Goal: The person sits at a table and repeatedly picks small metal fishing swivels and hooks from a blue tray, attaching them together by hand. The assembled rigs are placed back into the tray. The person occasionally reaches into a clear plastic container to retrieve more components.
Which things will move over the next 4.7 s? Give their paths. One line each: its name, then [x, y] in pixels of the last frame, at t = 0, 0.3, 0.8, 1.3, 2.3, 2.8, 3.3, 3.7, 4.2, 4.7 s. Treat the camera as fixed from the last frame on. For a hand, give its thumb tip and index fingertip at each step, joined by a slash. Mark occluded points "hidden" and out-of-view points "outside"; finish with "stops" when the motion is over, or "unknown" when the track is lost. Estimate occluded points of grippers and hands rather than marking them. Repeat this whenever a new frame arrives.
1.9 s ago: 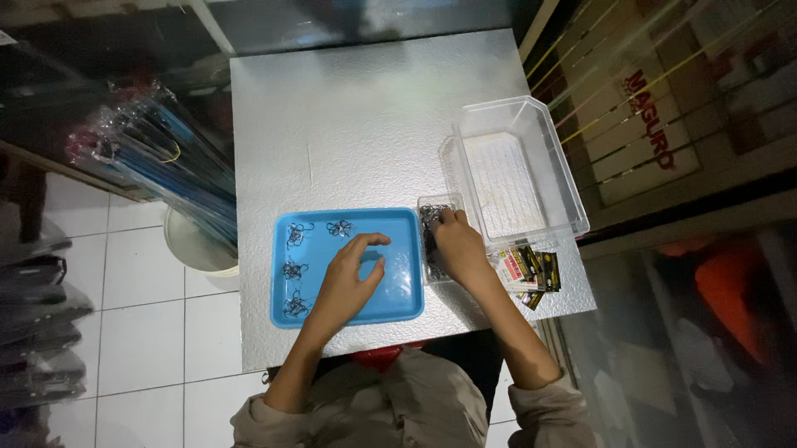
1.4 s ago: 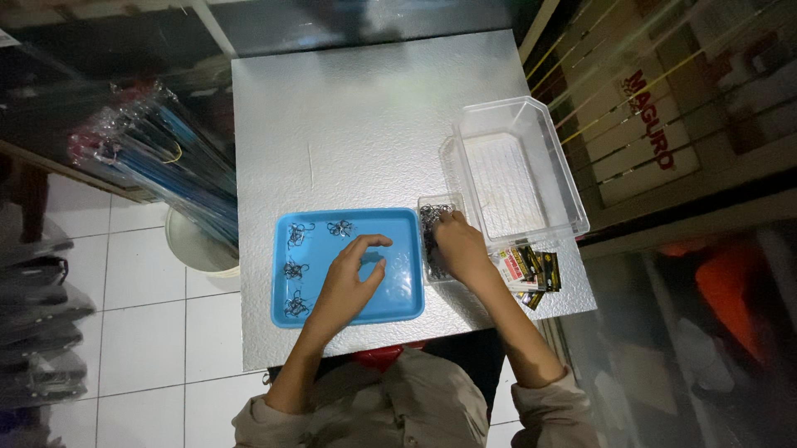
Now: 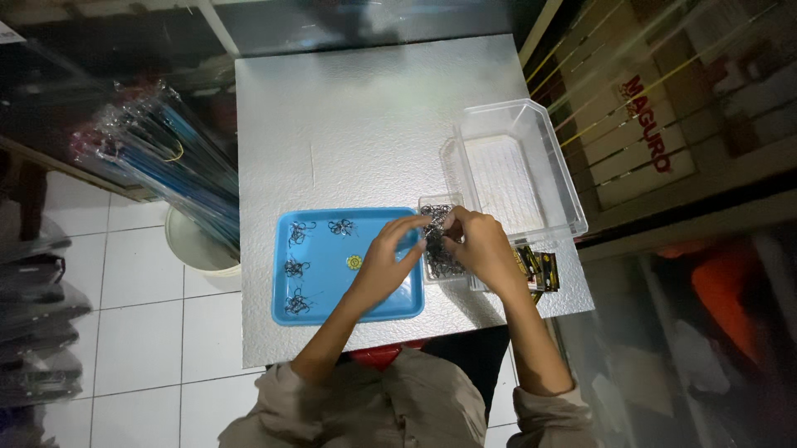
bunch of dark metal fishing hooks: [437, 229] [439, 228] [452, 225] [449, 230] [386, 252] [376, 256] [375, 255] [379, 256] [385, 258] [406, 256]
left hand: [421, 240]/[433, 220] [434, 232]/[440, 217] [410, 206]/[432, 192] [422, 200]/[454, 189] [370, 222]/[393, 203] [360, 227]/[384, 206] [359, 227]/[383, 207] [363, 228]/[386, 207] [369, 230]/[393, 211] [395, 224]/[420, 206]
right hand: [446, 244]/[447, 231] [446, 245]/[446, 232] [466, 232]/[468, 220] [461, 228]/[457, 217] [453, 248]/[441, 242] [445, 249]/[429, 242] [449, 247]/[437, 245] [449, 250]/[444, 242] [458, 231]/[455, 228] [450, 237]/[443, 232]

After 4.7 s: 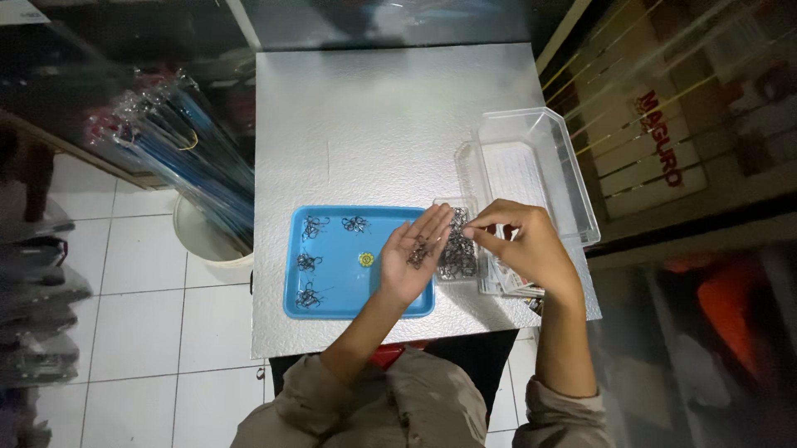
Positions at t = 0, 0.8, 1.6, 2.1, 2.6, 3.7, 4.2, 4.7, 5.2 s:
bunch of dark metal fishing hooks: [420, 254] [383, 264] [348, 260] [343, 260] [344, 261] [349, 261] [297, 287] [292, 291] [270, 290]
left hand: [410, 222]/[436, 205] [369, 229]/[395, 208] [328, 233]/[348, 207] [321, 235]/[338, 208] [322, 235]/[338, 207] [332, 232]/[352, 207] [275, 266]/[287, 239] [270, 269]/[284, 242] [244, 268]/[259, 238]
right hand: [469, 236]/[462, 231] [387, 249]/[386, 255] [369, 267]/[370, 258] [365, 277]/[377, 254] [355, 273]/[350, 268] [366, 284]/[366, 289] [371, 227]/[372, 226] [369, 226]/[367, 222] [325, 261]/[311, 261]

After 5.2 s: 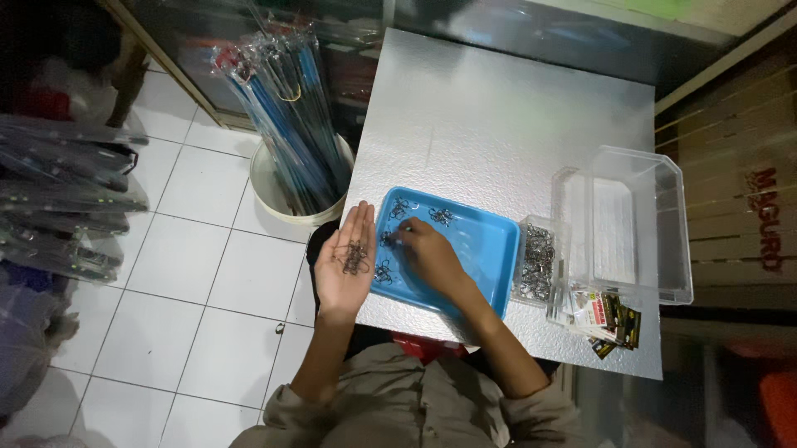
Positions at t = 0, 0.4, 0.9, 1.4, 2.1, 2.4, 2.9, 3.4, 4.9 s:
bunch of dark metal fishing hooks: [354, 258] [349, 262] [352, 262] [350, 261] [360, 262] [353, 259] [353, 264] [391, 260] [378, 257]
left hand: [338, 231]/[355, 206] [333, 237]/[350, 212] [336, 237]/[353, 213] [335, 237]/[351, 213] [345, 235]/[362, 212] [336, 233]/[354, 209] [336, 239]/[354, 214] [377, 231]/[397, 209] [363, 233]/[375, 211]
right hand: [406, 245]/[393, 242] [397, 246]/[389, 245] [397, 249]/[391, 250] [399, 248]/[389, 253] [438, 239]/[423, 227] [412, 255]/[393, 237] [403, 260]/[389, 244] [408, 274]/[407, 262] [450, 248]/[447, 252]

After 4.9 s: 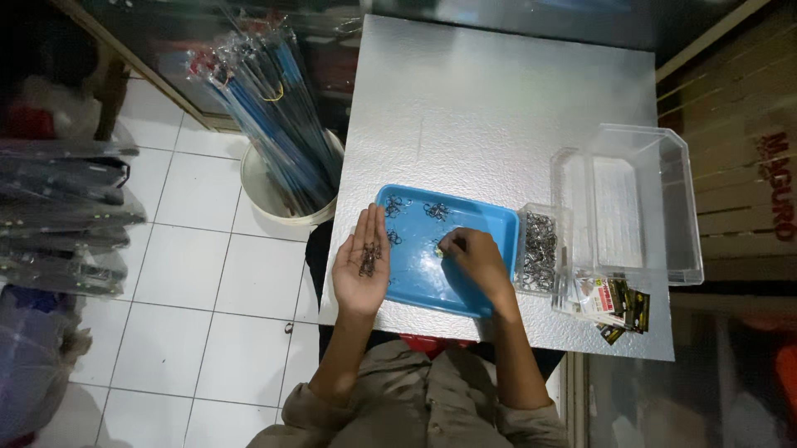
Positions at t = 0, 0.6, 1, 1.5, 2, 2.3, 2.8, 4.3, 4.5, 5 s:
bunch of dark metal fishing hooks: [370, 259] [381, 260] [401, 263] [404, 265] [408, 269] [408, 268] [379, 261] [403, 269] stops
left hand: [353, 236]/[363, 212] [365, 235]/[379, 213] [385, 233]/[409, 209] [389, 236]/[414, 212] [396, 237]/[420, 216] [398, 239]/[421, 218] [365, 236]/[382, 213] [393, 240]/[420, 221] stops
right hand: [444, 242]/[442, 247] [454, 235]/[452, 234] [418, 268]/[418, 255] [423, 273]/[418, 267] [417, 275]/[414, 273] [432, 259]/[432, 258] [443, 251]/[444, 247] [421, 269]/[416, 264] [423, 269]/[423, 269] [433, 268]/[432, 271]

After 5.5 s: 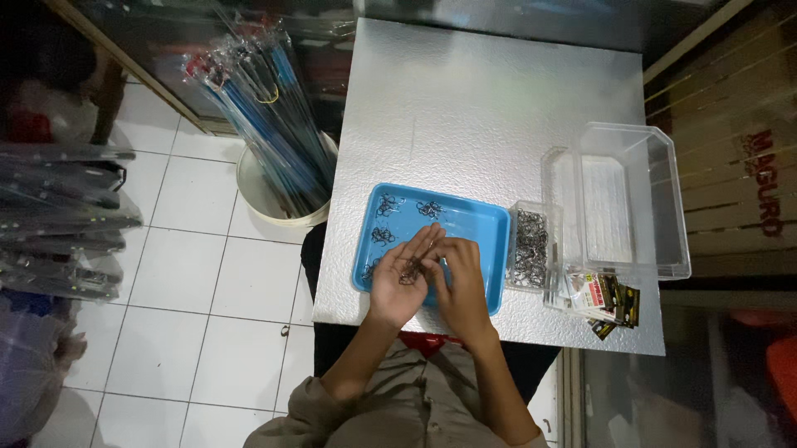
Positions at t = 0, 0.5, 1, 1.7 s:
bunch of dark metal fishing hooks: [408, 273] [410, 271] [371, 259] [374, 258]
left hand: [405, 243]/[427, 225] [405, 245]/[428, 227] [359, 236]/[376, 214] [362, 237]/[379, 216]
right hand: [426, 259]/[426, 262] [440, 252]/[441, 257] [450, 240]/[454, 243] [439, 234]/[443, 236]

